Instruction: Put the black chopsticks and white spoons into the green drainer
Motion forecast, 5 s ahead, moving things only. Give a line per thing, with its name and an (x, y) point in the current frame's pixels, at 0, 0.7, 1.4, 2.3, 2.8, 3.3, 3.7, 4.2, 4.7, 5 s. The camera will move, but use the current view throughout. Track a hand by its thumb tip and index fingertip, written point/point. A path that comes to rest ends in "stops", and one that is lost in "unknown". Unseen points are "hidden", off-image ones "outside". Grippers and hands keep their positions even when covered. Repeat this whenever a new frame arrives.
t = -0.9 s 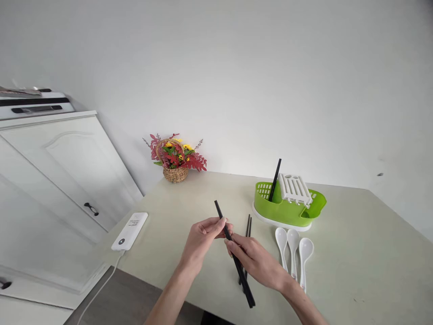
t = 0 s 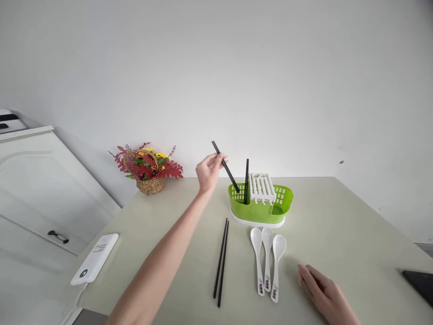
pair of black chopsticks: (225, 166) (242, 181) stops
pair of black chopsticks: (222, 261) (222, 261) (216, 263) (185, 245) (192, 241) (193, 260) (199, 260) (209, 176) (239, 179) (241, 179)
left hand: (223, 154)/(223, 155) (244, 171)/(244, 172) (217, 253)/(213, 250) (193, 245)/(196, 243) (198, 246)/(200, 244) (198, 255)/(203, 253) (190, 246)/(196, 246) (206, 171)/(205, 171) (243, 176)/(239, 178) (243, 176)/(241, 177)
right hand: (295, 269)/(304, 291) (296, 267)/(304, 290) (295, 273)/(301, 292) (295, 277)/(300, 293) (297, 276)/(302, 293) (218, 282)/(217, 281) (223, 281)/(222, 293) (299, 269)/(293, 256) (300, 271)/(296, 263) (300, 270)/(296, 262)

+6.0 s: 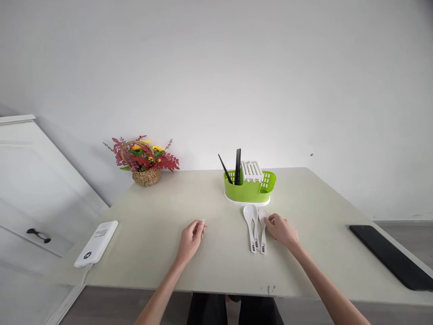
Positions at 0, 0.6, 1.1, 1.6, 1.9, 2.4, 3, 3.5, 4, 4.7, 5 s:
white spoon: (263, 228) (250, 262) (204, 171) (222, 170) (223, 174) stops
white spoon: (256, 226) (256, 226) (256, 226) (256, 226) (256, 226) (256, 226) (259, 225) (240, 230) (237, 223) (224, 174) (224, 176)
left hand: (204, 222)/(206, 230) (242, 235)/(242, 235) (198, 166)/(197, 167) (223, 166)/(222, 168) (224, 172)/(226, 172) (207, 176)/(210, 173) (205, 227)/(207, 228) (232, 228)/(231, 225) (234, 212)/(232, 218) (229, 172)/(225, 171) (230, 176)/(227, 174)
right hand: (266, 218)/(268, 224) (244, 233)/(254, 245) (280, 222)/(276, 225) (286, 228)/(283, 229) (285, 228)/(284, 230) (284, 228)/(283, 233) (261, 223)/(262, 227) (247, 238)/(253, 249) (244, 231)/(249, 241) (278, 229)/(276, 226) (278, 230)/(277, 226)

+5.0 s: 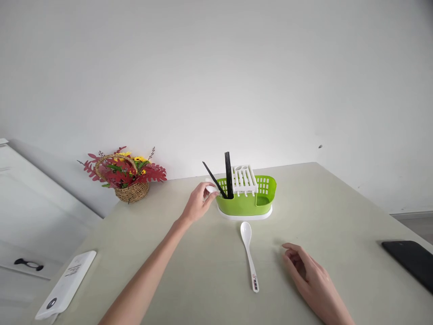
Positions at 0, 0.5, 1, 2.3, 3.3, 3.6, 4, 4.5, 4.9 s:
white spoon: (213, 190) (213, 183) stops
white spoon: (249, 252) (249, 252) (249, 252) (228, 251) (216, 193) (217, 194) (265, 171) stops
left hand: (217, 192)/(215, 189) (213, 188)/(210, 182) (195, 212)/(195, 212) (219, 251)/(220, 250) (221, 198)/(221, 189) (220, 199)/(220, 193) (195, 210)/(193, 205) (176, 260)/(182, 261) (177, 271)/(182, 274)
right hand: (285, 260)/(283, 252) (286, 259)/(283, 251) (281, 258)/(279, 256) (234, 272)/(234, 276) (234, 272)/(230, 257) (234, 272)/(229, 258) (236, 271)/(233, 261) (253, 236)/(260, 217) (258, 218)/(262, 203)

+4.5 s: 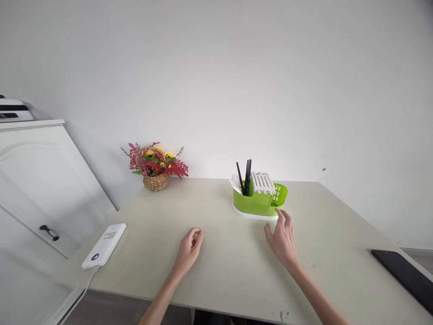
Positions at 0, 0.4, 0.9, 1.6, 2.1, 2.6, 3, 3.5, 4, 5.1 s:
left hand: (204, 232)/(204, 237) (204, 240)/(206, 245) (206, 239)/(207, 245) (206, 237)/(207, 244) (205, 237)/(205, 245) (204, 236)/(204, 244) (204, 235)/(204, 243) (205, 234)/(205, 243) (204, 235)/(204, 244) (205, 239)/(205, 248)
right hand: (267, 224)/(273, 211) (271, 212)/(273, 203) (288, 206)/(291, 197) (311, 212)/(323, 201) (285, 241)/(288, 226) (284, 241)/(287, 225) (285, 242)/(287, 224) (286, 242)/(287, 224) (285, 243)/(287, 224) (281, 222)/(286, 203)

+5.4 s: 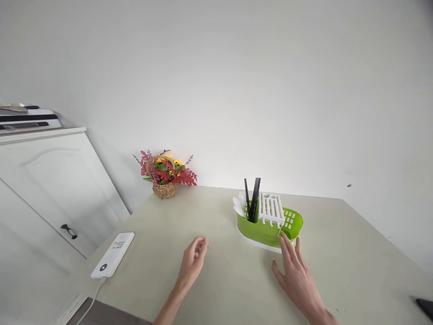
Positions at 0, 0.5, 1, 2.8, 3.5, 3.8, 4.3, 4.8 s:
pair of black chopsticks: (254, 200) (254, 200) (234, 208) hidden (161, 248) stops
pair of black chopsticks: (248, 198) (248, 198) (233, 207) (186, 232) stops
pair of black chopsticks: (256, 200) (256, 200) (236, 208) hidden (158, 249) stops
white spoon: (239, 204) (239, 204) (239, 204) (239, 204) (231, 209) (231, 212) (230, 217) (234, 209)
white spoon: (242, 199) (242, 199) (242, 199) (242, 199) (232, 205) (233, 209) (232, 214) (235, 207)
white spoon: (239, 210) (239, 210) (239, 210) (239, 210) (234, 214) (231, 215) (229, 220) hidden
left hand: (207, 239)/(209, 245) (244, 185)/(234, 183) (238, 177)/(237, 184) (186, 214)/(186, 212) (239, 214)/(239, 199) (238, 216)/(241, 206) (237, 220)/(240, 214) (240, 207)/(239, 211)
right hand: (277, 260)/(281, 235) (279, 280)/(284, 252) (286, 284)/(291, 258) (286, 284)/(291, 264) (286, 286)/(290, 264) stops

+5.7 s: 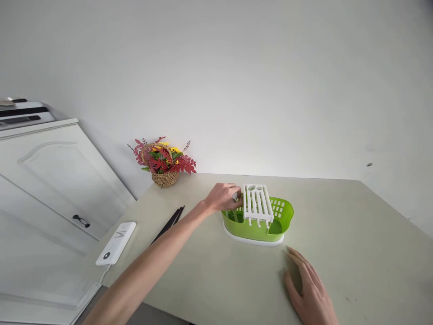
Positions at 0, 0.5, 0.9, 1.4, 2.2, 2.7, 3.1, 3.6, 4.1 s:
green drainer: (256, 219) (256, 219) (256, 219) (256, 219) (256, 219) (256, 219) (256, 219) (256, 219) (265, 227)
white spoon: (231, 198) (231, 199) (226, 190) (185, 198) (174, 228) (175, 233) (170, 241) (165, 275) (165, 275)
white spoon: (233, 200) (234, 204) (233, 190) (191, 204) (188, 234) (199, 239) (201, 246) (202, 257) (202, 257)
white spoon: hidden (225, 200) (222, 194) (178, 208) (175, 239) (185, 246) (184, 250) (188, 246) (194, 239)
left hand: (242, 199)/(238, 200) (241, 184)/(232, 191) (231, 160)/(222, 169) (195, 184)/(187, 190) (198, 219)/(192, 221) (202, 219)/(198, 225) (204, 221)/(201, 222) (211, 219)/(204, 212) (270, 218)/(264, 198)
right hand: (288, 272)/(288, 254) (288, 272)/(286, 256) (287, 273)/(287, 255) (288, 275)/(288, 256) (289, 277)/(290, 257) (288, 275)/(288, 258) (289, 277)/(287, 261) (291, 278)/(288, 263) (292, 279)/(289, 264)

